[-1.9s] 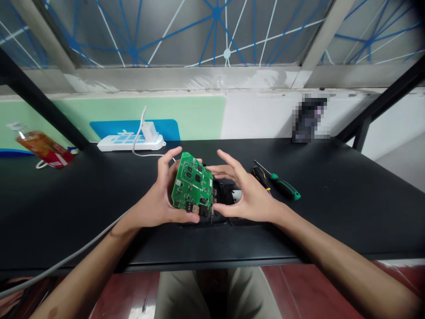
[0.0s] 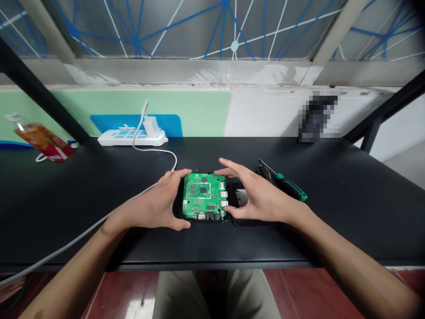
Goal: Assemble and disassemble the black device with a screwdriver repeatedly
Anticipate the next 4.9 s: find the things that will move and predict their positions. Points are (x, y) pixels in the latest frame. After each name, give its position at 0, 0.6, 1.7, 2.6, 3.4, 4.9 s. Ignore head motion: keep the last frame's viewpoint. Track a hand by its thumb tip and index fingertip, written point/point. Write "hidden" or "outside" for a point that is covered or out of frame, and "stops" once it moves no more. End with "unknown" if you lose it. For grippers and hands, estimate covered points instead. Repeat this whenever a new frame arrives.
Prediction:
green circuit board: (205, 197) (205, 197) (205, 197) (204, 200) (204, 201) (185, 225)
black device case shell: (203, 206) (203, 206) (204, 206) (203, 205) (203, 205) (184, 228)
left hand: (189, 226)/(196, 171) (188, 225)/(195, 174) (189, 224)/(193, 176) (189, 225)/(195, 184) (188, 229)/(196, 190) (179, 232)/(192, 175)
right hand: (228, 209)/(219, 159) (226, 208)/(220, 156) (226, 206)/(221, 158) (225, 207)/(216, 165) (225, 200)/(215, 167) (256, 216)/(245, 167)

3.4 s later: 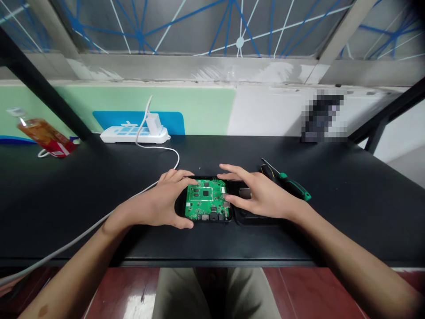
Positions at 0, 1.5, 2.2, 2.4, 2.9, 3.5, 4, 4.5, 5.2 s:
green circuit board: (207, 199) (187, 220) stops
black device cover with label: (248, 199) (248, 199) (252, 200) (233, 190) (205, 183) (209, 186) stops
black device case shell: (206, 203) (188, 225) stops
left hand: (191, 226)/(198, 188) (181, 229)/(195, 173) (194, 206)/(194, 169) (199, 204)/(198, 162) (203, 218)/(202, 156) (205, 213)/(208, 159) (202, 212)/(207, 163) (201, 210)/(204, 160) (201, 213)/(204, 158)
right hand: (228, 198)/(218, 165) (259, 215)/(248, 166) (262, 222)/(259, 167) (244, 215)/(243, 156) (215, 212)/(215, 151) (212, 218)/(214, 158) (218, 225)/(215, 157) (220, 214)/(222, 151) (221, 215)/(230, 146)

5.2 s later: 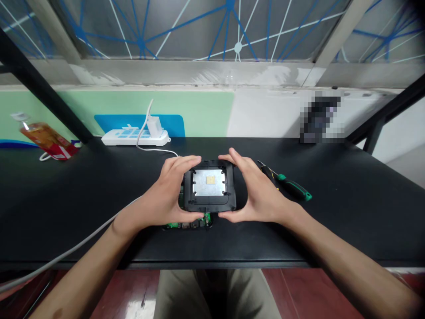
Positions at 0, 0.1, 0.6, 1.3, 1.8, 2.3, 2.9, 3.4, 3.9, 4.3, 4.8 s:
black device cover with label: (209, 186) (209, 186) (213, 184) (206, 175) (205, 175) (210, 172) (211, 175) (211, 176) (195, 194) (191, 201) (206, 199)
black device case shell: (189, 228) (189, 228) (189, 228) (189, 228) (189, 228) (189, 228) (189, 228) (189, 228) (189, 228) (191, 221) (206, 216)
left hand: (202, 214)/(205, 160) (202, 215)/(204, 160) (213, 207)/(222, 159) (218, 215)/(198, 133) (214, 216)/(197, 133) (209, 204)/(196, 131) (206, 203)/(209, 144) (206, 200)/(213, 148) (185, 225)/(195, 165) (178, 231)/(195, 175) (202, 225)/(208, 177)
right hand: (222, 216)/(230, 148) (221, 216)/(229, 148) (210, 217)/(216, 149) (208, 222)/(222, 143) (212, 217)/(226, 143) (216, 203)/(233, 136) (217, 203)/(228, 140) (216, 203)/(229, 141) (203, 228)/(206, 154) (200, 238)/(200, 164) (215, 230)/(210, 165)

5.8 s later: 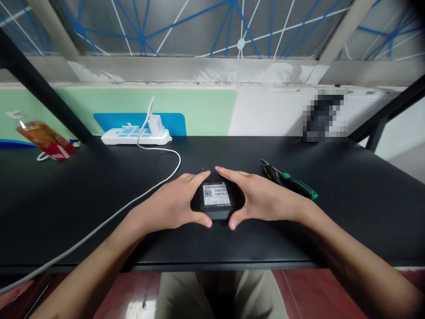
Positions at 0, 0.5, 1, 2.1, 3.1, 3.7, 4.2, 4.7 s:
black device cover with label: (216, 197) (217, 196) (216, 197) (213, 206) stops
black device case shell: (217, 215) (217, 215) (217, 216) (215, 230) stops
yellow and black screwdriver: (274, 175) (274, 175) (274, 175) (270, 173) (271, 151) (266, 153) (264, 153) (262, 155)
small silver screw: hidden hidden hidden (233, 181) (233, 181) (233, 181) (233, 182) (230, 189)
left hand: (210, 222)/(208, 172) (210, 224)/(209, 173) (209, 229)/(213, 178) (198, 239)/(214, 179) (206, 238)/(212, 180) stops
right hand: (228, 227)/(217, 167) (228, 227)/(217, 167) (229, 230)/(217, 168) (256, 171)/(263, 165) (270, 144)/(278, 126) (265, 146)/(275, 131) (264, 147)/(274, 133) (267, 138)/(276, 135)

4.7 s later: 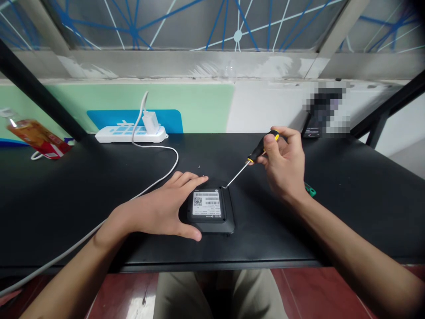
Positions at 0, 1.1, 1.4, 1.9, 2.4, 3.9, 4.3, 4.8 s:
yellow and black screwdriver: (258, 152) (255, 154) (264, 152) (242, 156) (239, 157) (244, 159) (254, 155) (236, 157)
small silver screw: hidden (203, 177) (203, 177) (203, 177) (202, 176) (221, 201) hidden hidden
left hand: (202, 240)/(209, 179) (202, 238)/(210, 179) (202, 238)/(206, 177) (201, 240)/(200, 183) (198, 240)/(199, 181) (201, 219)/(194, 173) (200, 220)/(194, 173) (202, 228)/(199, 176)
right hand: (263, 135)/(274, 132) (252, 149)/(271, 134) (261, 149)/(286, 133) (239, 153)/(261, 144) (238, 154)/(258, 145) (247, 147)/(253, 137) (259, 141)/(267, 132) (238, 153)/(257, 146)

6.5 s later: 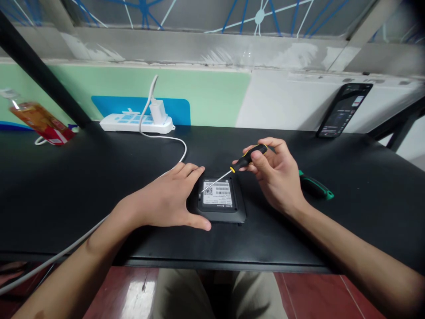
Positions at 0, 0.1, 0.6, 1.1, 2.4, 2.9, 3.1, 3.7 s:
yellow and black screwdriver: (243, 162) (242, 163) (242, 166) (253, 161) (261, 175) (289, 136) (288, 139) (286, 141)
left hand: (211, 227)/(204, 169) (211, 227)/(204, 170) (211, 227)/(205, 170) (210, 227)/(203, 170) (221, 217)/(215, 168) (234, 226)/(227, 172) (235, 226)/(226, 173) (232, 221)/(224, 171)
right hand: (251, 152)/(262, 144) (250, 154)/(260, 145) (247, 162)/(262, 149) (259, 156)/(276, 143) (249, 163)/(253, 159) (300, 122)/(308, 107) (296, 126)/(305, 106) (309, 123)/(300, 111)

